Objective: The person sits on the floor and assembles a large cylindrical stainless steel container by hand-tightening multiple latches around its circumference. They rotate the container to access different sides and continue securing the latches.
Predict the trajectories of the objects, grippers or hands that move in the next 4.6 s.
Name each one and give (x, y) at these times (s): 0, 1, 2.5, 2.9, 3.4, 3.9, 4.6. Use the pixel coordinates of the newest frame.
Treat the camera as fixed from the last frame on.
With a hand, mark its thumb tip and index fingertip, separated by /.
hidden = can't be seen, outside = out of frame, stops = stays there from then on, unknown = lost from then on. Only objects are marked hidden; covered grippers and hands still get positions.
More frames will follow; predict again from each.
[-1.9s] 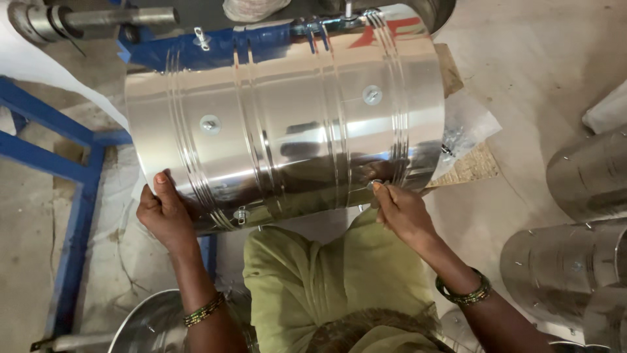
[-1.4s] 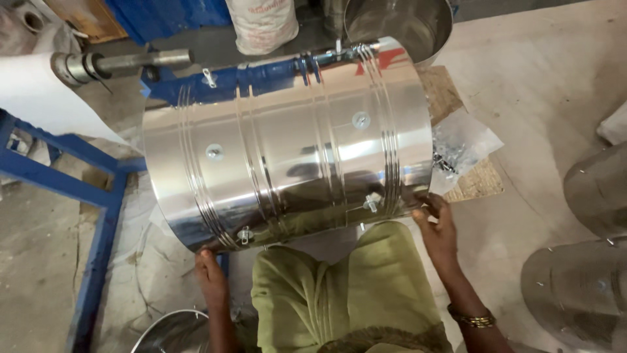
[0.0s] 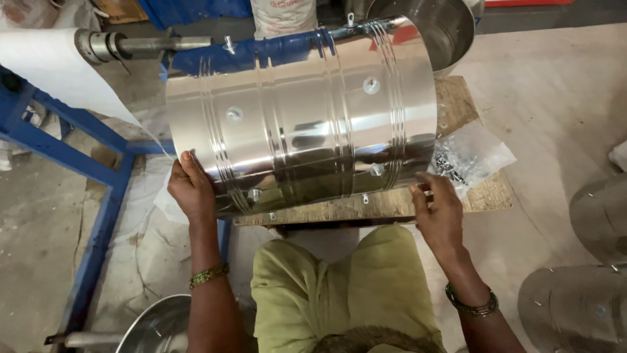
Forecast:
large ribbed stainless steel cylinder with latches: (302, 118) (306, 141) (304, 139) (303, 140) (308, 150) (307, 140) (307, 128)
left hand: (185, 154)/(198, 171) (190, 211)/(208, 226) (189, 220)/(211, 236) (193, 222)/(210, 236) (216, 240)/(221, 236) (190, 201)/(200, 211) (194, 178)/(206, 188)
right hand: (417, 186)/(425, 172) (418, 204)/(427, 192) (381, 220)/(395, 227) (383, 213)/(390, 225) (408, 217)/(413, 211) (421, 186)/(422, 184) (427, 177)/(434, 165)

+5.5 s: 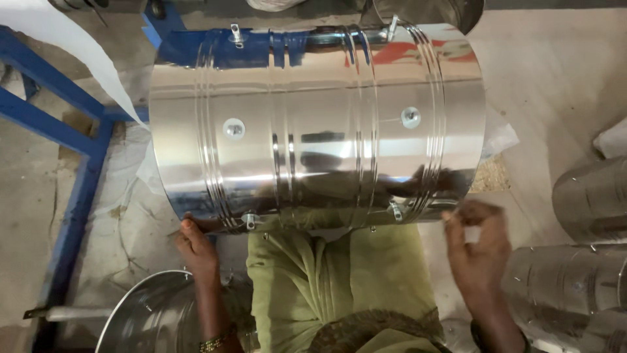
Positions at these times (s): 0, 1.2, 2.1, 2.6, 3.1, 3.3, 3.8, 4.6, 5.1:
large ribbed stainless steel cylinder with latches: (317, 127) (312, 123) (307, 123) (305, 124) (306, 122) (314, 131) (314, 116) (312, 126) (311, 121)
left hand: (185, 221)/(204, 224) (189, 224)/(211, 229) (185, 224)/(209, 226) (199, 231)/(211, 232) (189, 224)/(199, 223) (181, 208)/(194, 223) (188, 203)/(205, 218) (188, 220)/(208, 234) (190, 218)/(207, 233)
right hand: (438, 217)/(456, 202) (399, 216)/(400, 225) (404, 205)/(393, 224) (435, 209)/(441, 206) (436, 202)/(438, 191) (450, 191)/(448, 186) (451, 167)/(442, 168) (396, 225)/(404, 211) (406, 212)/(407, 224)

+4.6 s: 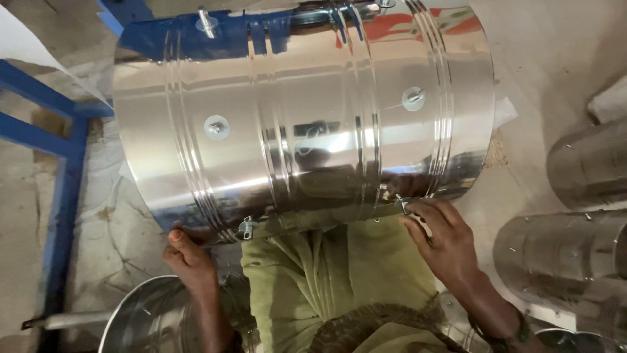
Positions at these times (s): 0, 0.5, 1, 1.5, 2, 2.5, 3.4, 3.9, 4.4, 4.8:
left hand: (172, 231)/(198, 242) (174, 229)/(196, 242) (175, 228)/(192, 243) (172, 230)/(197, 241) (175, 232)/(195, 246) (177, 226)/(197, 239) (173, 234)/(195, 243) (184, 239)/(200, 248) (189, 238)/(208, 237) (191, 252)/(208, 240)
right hand: (402, 221)/(411, 205) (411, 204)/(413, 217) (398, 205)/(417, 203) (402, 201)/(412, 212) (406, 196)/(411, 209) (398, 200)/(417, 197) (426, 187)/(421, 206) (466, 177)/(463, 177) (436, 98)/(443, 63) (409, 99)/(415, 79)

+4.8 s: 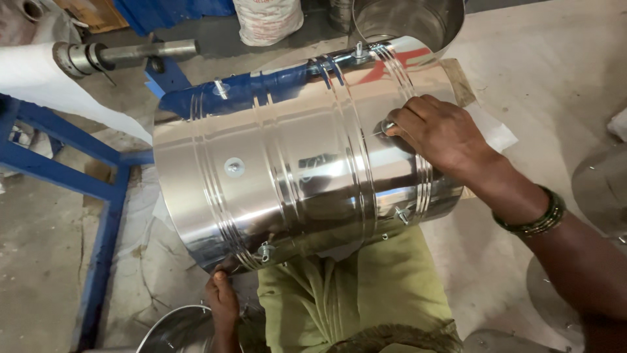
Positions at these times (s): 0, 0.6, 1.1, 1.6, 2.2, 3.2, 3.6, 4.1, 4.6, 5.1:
left hand: (218, 272)/(232, 263) (217, 270)/(231, 262) (221, 266)/(232, 252) (206, 256)/(221, 257) (183, 228)/(201, 233) (192, 236)/(213, 247) (194, 236)/(214, 245) (192, 235)/(212, 246) (189, 236)/(209, 252) (187, 237)/(207, 254)
right hand: (393, 135)/(396, 120) (381, 124)/(403, 123) (478, 170)/(484, 160) (428, 217)/(430, 205) (436, 177)/(441, 175) (401, 220)/(409, 217) (409, 220)/(411, 232) (400, 225)/(414, 225) (409, 215)/(406, 229) (400, 227)/(420, 229)

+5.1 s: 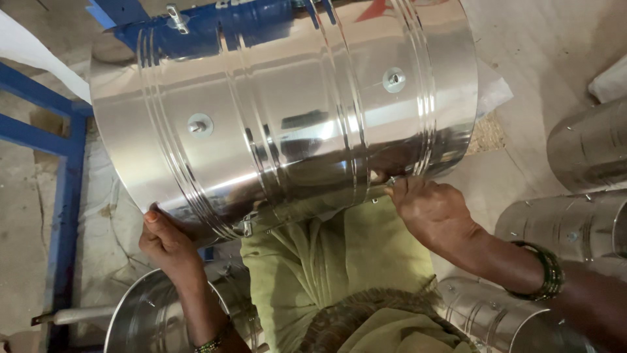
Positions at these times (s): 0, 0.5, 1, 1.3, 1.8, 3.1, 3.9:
large ribbed stainless steel cylinder with latches: (285, 110) (289, 110) (288, 111) (287, 117) (294, 122) (285, 110) (294, 120)
left hand: (147, 216)/(176, 233) (151, 214)/(181, 224) (214, 245)/(212, 236) (204, 242)/(206, 236) (154, 204)/(168, 202) (161, 210)/(180, 221) (204, 241)/(206, 233)
right hand: (394, 194)/(416, 195) (394, 189)/(411, 199) (425, 187)/(434, 166) (418, 187)/(427, 171) (441, 133)/(446, 136) (397, 198)/(412, 203) (436, 181)/(432, 173)

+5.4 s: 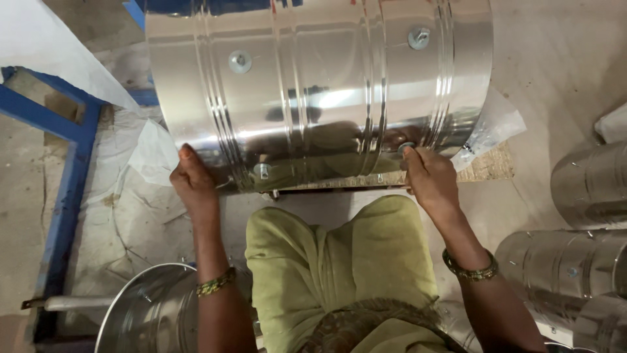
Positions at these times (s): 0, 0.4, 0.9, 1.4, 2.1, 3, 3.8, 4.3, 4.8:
large ribbed stainless steel cylinder with latches: (319, 75) (318, 83) (311, 86) (311, 83) (315, 84) (312, 86) (327, 92) stops
left hand: (183, 152)/(203, 173) (173, 168)/(194, 187) (173, 171)/(195, 188) (173, 165)/(196, 182) (172, 166)/(195, 179) (206, 204)/(213, 196) (171, 158)/(195, 174) (169, 163)/(193, 178) (168, 163)/(192, 179)
right hand: (406, 152)/(404, 172) (406, 173)/(413, 193) (401, 180)/(420, 183) (410, 162)/(411, 187) (405, 173)/(415, 189) (425, 179)/(433, 162) (469, 133)/(467, 134) (414, 180)/(417, 181) (401, 181)/(416, 193)

